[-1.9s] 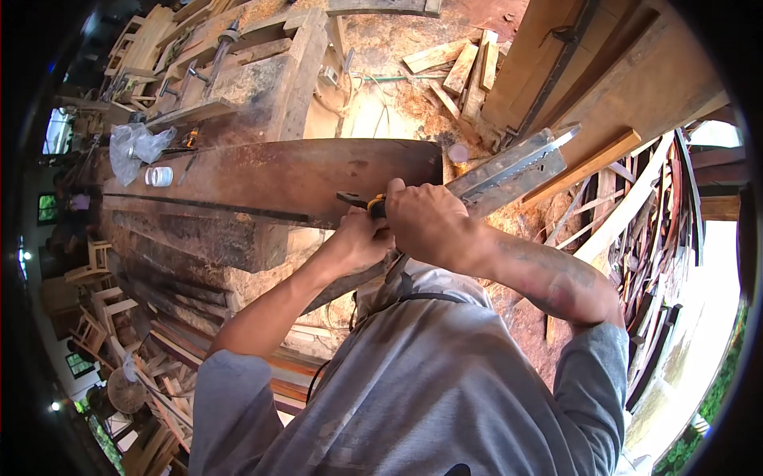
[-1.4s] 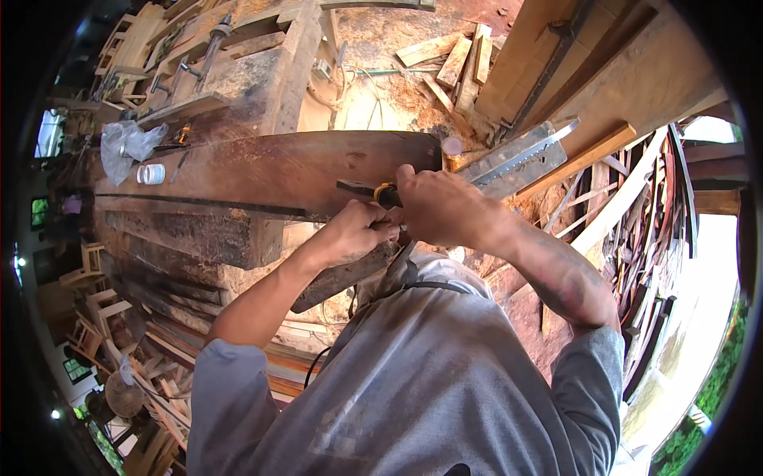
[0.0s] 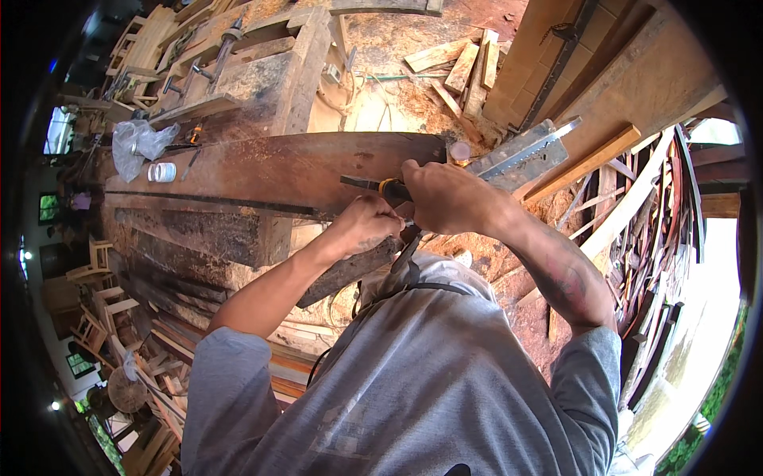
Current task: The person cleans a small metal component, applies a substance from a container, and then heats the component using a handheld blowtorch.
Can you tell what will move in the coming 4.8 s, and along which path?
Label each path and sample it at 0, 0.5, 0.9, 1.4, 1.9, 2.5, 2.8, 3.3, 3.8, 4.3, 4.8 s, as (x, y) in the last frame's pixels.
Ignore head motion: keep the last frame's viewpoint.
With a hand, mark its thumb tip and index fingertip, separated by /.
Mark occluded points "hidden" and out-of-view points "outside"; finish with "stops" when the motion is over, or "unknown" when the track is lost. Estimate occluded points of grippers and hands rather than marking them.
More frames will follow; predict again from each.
pliers with yellow and black handles: (385, 187) (383, 187) (385, 183) (389, 190) (390, 189) (417, 146) (532, 183) (582, 233) (448, 277) (456, 262) (469, 245)
left hand: (399, 226)/(393, 229) (398, 225)/(393, 229) (400, 226)/(404, 217) (402, 222)/(413, 215) (401, 222)/(409, 212) (403, 216)/(401, 213) (397, 220)/(392, 217) (394, 216)/(390, 216) (393, 220)/(394, 217) (393, 236)/(391, 231) (403, 230)/(400, 222)
right hand: (412, 204)/(421, 184) (415, 208)/(419, 186) (414, 204)/(423, 182) (421, 203)/(423, 182) (414, 204)/(423, 181) (436, 173)/(445, 157) (520, 208)/(526, 195) (563, 249)/(565, 237) (450, 293)/(453, 276) (418, 264)/(431, 249) (432, 241)/(438, 226)

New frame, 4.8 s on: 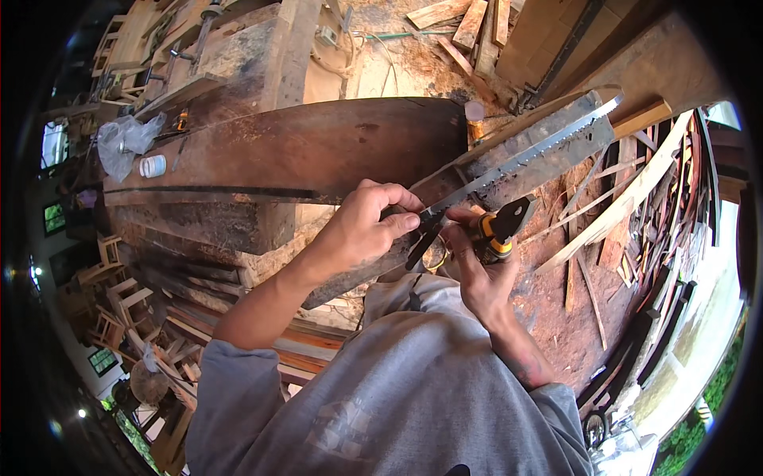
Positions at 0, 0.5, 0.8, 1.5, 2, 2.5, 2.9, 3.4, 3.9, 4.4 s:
pliers with yellow and black handles: (496, 234) (515, 254) (522, 258) (537, 267) (553, 275) (589, 283) (594, 280) (567, 281) (329, 349) (170, 296)
left hand: (418, 217)/(413, 206) (407, 216)/(403, 206) (401, 211)/(404, 203) (398, 210)/(404, 197) (390, 204)/(391, 187) (369, 209)/(372, 174) (382, 204)/(386, 171) (349, 227)/(341, 185) (267, 358)/(257, 347) (290, 389)/(288, 387)
right hand: (452, 230)/(459, 212) (477, 247)/(481, 236) (486, 250)/(490, 241) (504, 255)/(505, 247) (522, 263)/(527, 257) (566, 270)/(567, 266) (572, 269)/(572, 263) (545, 274)/(547, 265) (333, 353)/(329, 342) (175, 290)/(181, 292)

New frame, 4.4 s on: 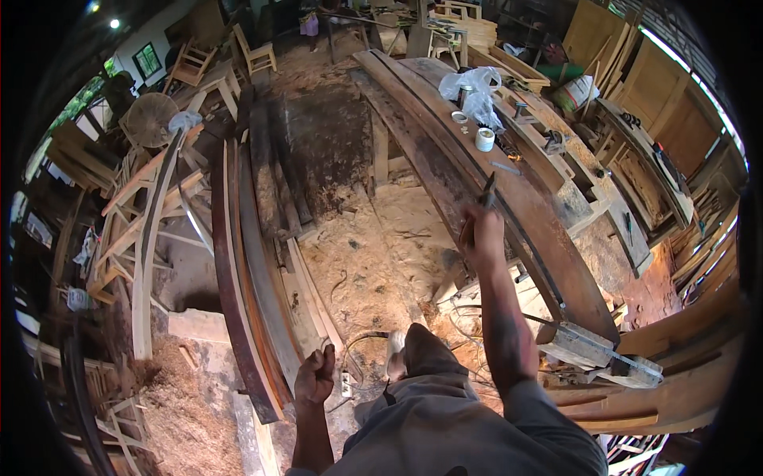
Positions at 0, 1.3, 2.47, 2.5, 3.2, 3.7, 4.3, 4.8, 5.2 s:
pliers with yellow and black handles: (484, 202) (530, 204) stops
small thin brass piece: hidden (467, 131) (467, 131) (467, 131) (467, 130) (469, 137) (464, 122) (402, 299) (457, 378)
left hand: (317, 353)/(319, 350) (449, 178)/(445, 177) (462, 139)/(463, 139) (460, 140)/(462, 140) (436, 140)/(437, 140) (437, 136)/(438, 137) (463, 137)/(465, 139) (399, 307)/(399, 312) (447, 377)/(447, 379)
right hand: (470, 201)/(468, 208) (477, 176)/(479, 174) (469, 154)/(473, 157) (469, 155)/(473, 157) (470, 146)/(475, 145) (472, 152)/(477, 153) (466, 144)/(468, 146) (397, 316)/(399, 318) (445, 389)/(448, 390)

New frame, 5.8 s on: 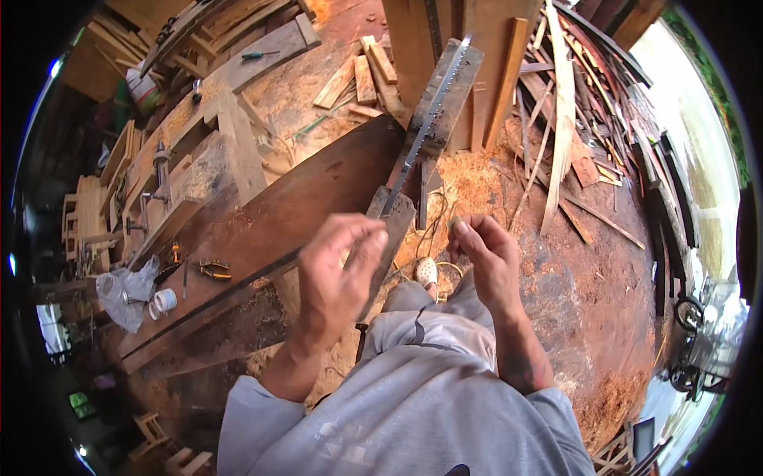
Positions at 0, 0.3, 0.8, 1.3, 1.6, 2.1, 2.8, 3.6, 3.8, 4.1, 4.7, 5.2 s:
small thin brass piece: (455, 220) (426, 172) (413, 183) (412, 182) (411, 182) (412, 187) (424, 189) (427, 192) (423, 185) (429, 191) (429, 191) (423, 185)
left hand: (381, 234)/(379, 226) (391, 189)/(388, 171) (397, 198)/(395, 196) (398, 190)/(396, 187) (398, 196)/(397, 195) (406, 194)/(405, 194) (419, 194)/(417, 196) stops
right hand: (461, 222)/(453, 226) (434, 176)/(427, 185) (422, 183)/(421, 194) (420, 182)/(418, 192) (419, 180)/(417, 190) (425, 180)/(424, 189) (437, 182)/(436, 190) (444, 191)/(445, 194) (450, 190)/(451, 172) (445, 192)/(445, 178) (446, 191)/(448, 179) (447, 193)/(444, 168)

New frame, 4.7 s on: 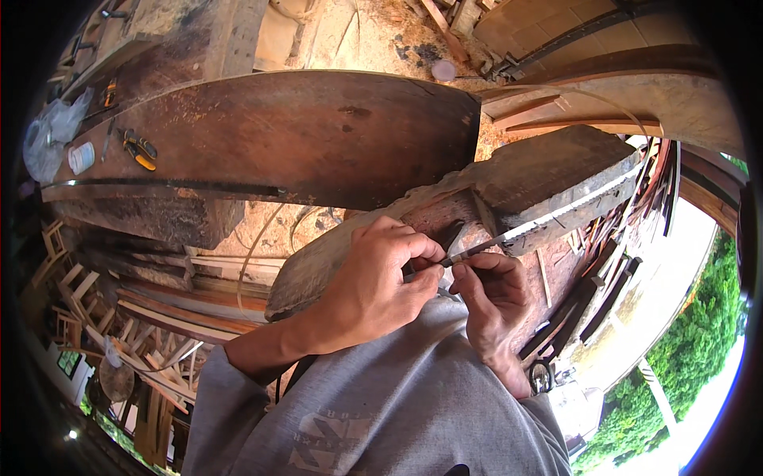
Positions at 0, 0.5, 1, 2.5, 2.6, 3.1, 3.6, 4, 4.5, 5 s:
right hand: (460, 271)/(473, 256) (459, 272)/(482, 256) (457, 269)/(481, 255) (458, 269)/(466, 252) (459, 268)/(465, 252) (460, 270)/(468, 255) (458, 275)/(463, 259) (461, 286)/(475, 276) (454, 269)/(469, 259) (462, 256)/(467, 246)

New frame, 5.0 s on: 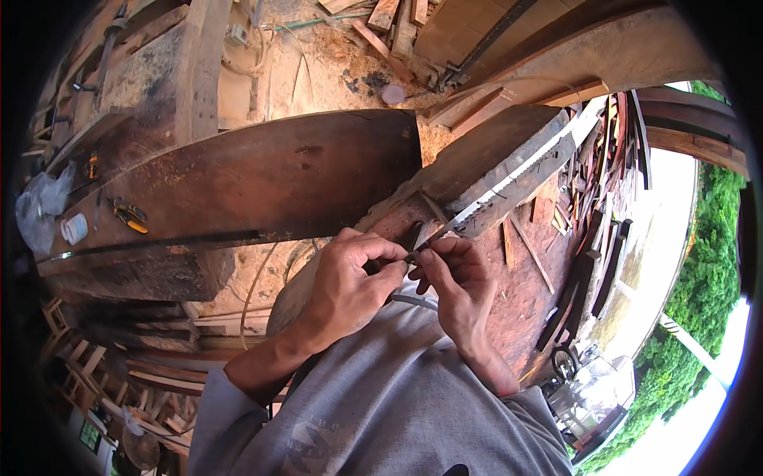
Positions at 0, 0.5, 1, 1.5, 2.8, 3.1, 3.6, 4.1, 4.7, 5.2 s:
small thin brass piece: (412, 257) (403, 257) (420, 278) (474, 307) (426, 294) (401, 321) (378, 352) (357, 378) (305, 433) (223, 408)
left hand: (399, 266)/(400, 257) (395, 263)/(392, 246) (409, 281)/(404, 266) (465, 316)/(471, 313) (420, 301)/(422, 287) (399, 324)/(399, 315) (370, 332)/(364, 325) (356, 383)/(350, 380) (302, 440)/(301, 435) (222, 423)/(222, 420)
right hand: (426, 253)/(430, 243) (418, 258)/(419, 252) (439, 279)/(431, 277) (482, 313)/(478, 301) (433, 302)/(444, 294) (413, 328)/(414, 317) (386, 339)/(372, 330) (372, 379)/(360, 375) (305, 429)/(305, 427) (211, 400)/(216, 400)

